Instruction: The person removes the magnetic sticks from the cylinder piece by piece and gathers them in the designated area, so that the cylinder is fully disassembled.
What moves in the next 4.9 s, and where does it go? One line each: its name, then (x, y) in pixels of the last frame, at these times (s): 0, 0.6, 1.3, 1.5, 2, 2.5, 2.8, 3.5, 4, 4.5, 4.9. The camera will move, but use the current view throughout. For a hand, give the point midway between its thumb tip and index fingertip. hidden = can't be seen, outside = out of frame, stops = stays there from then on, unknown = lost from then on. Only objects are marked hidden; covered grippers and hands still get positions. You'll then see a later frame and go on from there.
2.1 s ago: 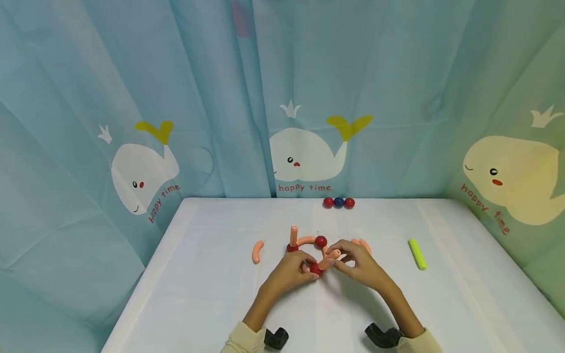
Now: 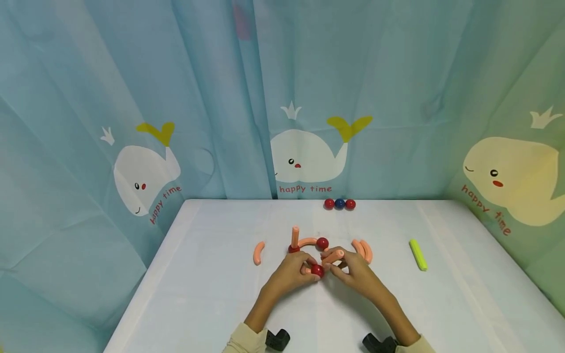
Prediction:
straight peach magnetic stick: (333, 258) (364, 234) (425, 240) (431, 246) (428, 252) stops
left hand: (329, 271) (330, 272) (328, 273) (329, 273) (329, 272) (329, 273) (329, 273) (329, 272) (329, 273) (329, 268) (307, 261)
right hand: (336, 261) (371, 242) (438, 244) (446, 251) (444, 257) (444, 254) (442, 254) (443, 255) (448, 248) (420, 231) (370, 231)

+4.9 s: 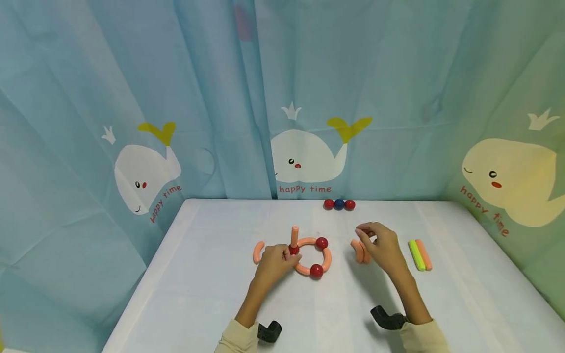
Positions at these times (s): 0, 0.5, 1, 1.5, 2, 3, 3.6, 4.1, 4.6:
straight peach magnetic stick: (294, 236) (294, 236) (296, 234) (300, 234) (304, 234) (308, 234) (309, 234) (311, 231) (315, 229)
left hand: (306, 260) (301, 249) stops
right hand: (369, 231) (314, 231) (304, 231) (310, 233) (312, 238) (316, 237) (316, 237) (318, 235) (321, 233)

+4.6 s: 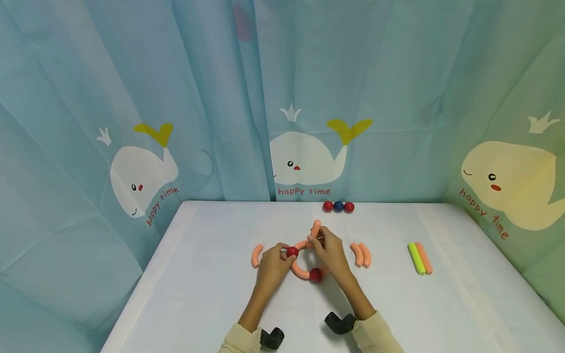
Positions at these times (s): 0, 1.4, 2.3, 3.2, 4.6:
straight peach magnetic stick: (314, 231) (400, 231) (435, 257) (430, 257) (430, 258)
right hand: (321, 236) (412, 233) (450, 259) (445, 257) (456, 246)

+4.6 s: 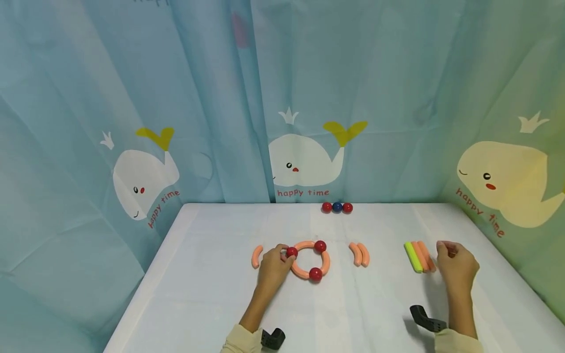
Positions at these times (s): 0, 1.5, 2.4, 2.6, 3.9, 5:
curved peach magnetic stick: (305, 244) (305, 244) (305, 244) (305, 244) (306, 243) (324, 264)
curved peach magnetic stick: (327, 262) hidden hidden hidden (329, 264) (316, 295)
red magnetic ball: (291, 253) (293, 252) (293, 252) (293, 252) (293, 253) (311, 258)
red magnetic ball: (320, 246) (320, 246) (320, 246) (320, 246) (322, 244) (332, 285)
red magnetic ball: (315, 275) (315, 273) (319, 270) (318, 270) (318, 273) (299, 286)
left hand: (302, 253) (318, 274) (316, 276) (316, 275) (304, 266) (309, 263)
right hand: (453, 244) (323, 272) (326, 272) (325, 272) (328, 244) (339, 277)

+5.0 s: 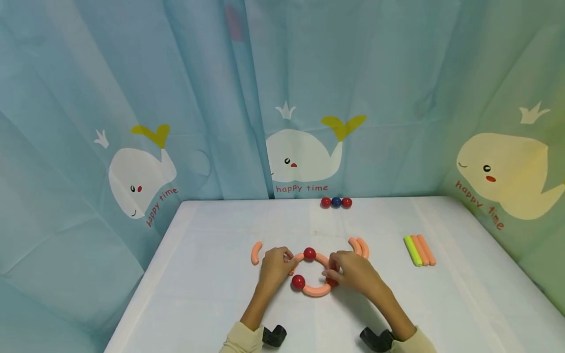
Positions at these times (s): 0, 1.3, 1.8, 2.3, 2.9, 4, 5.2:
curved peach magnetic stick: (294, 261) (294, 259) (294, 259) (292, 258) (255, 243) (248, 252) (249, 252)
left hand: (308, 259) (311, 256) (310, 257) (308, 256) (270, 243) (258, 246) (260, 244)
right hand: (338, 273) (319, 252) stops

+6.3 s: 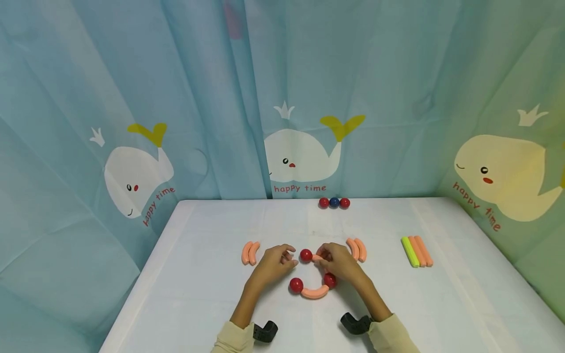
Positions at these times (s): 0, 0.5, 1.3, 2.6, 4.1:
curved peach magnetic stick: (315, 293) (321, 297) (325, 296) (330, 299) (330, 299)
red magnetic ball: (305, 256) (301, 260) (298, 259) (297, 246) (311, 202)
red magnetic ball: (296, 285) (301, 294) (305, 294) (310, 297) (310, 297)
left hand: (307, 256) (313, 259) (312, 260) (310, 247) (324, 202)

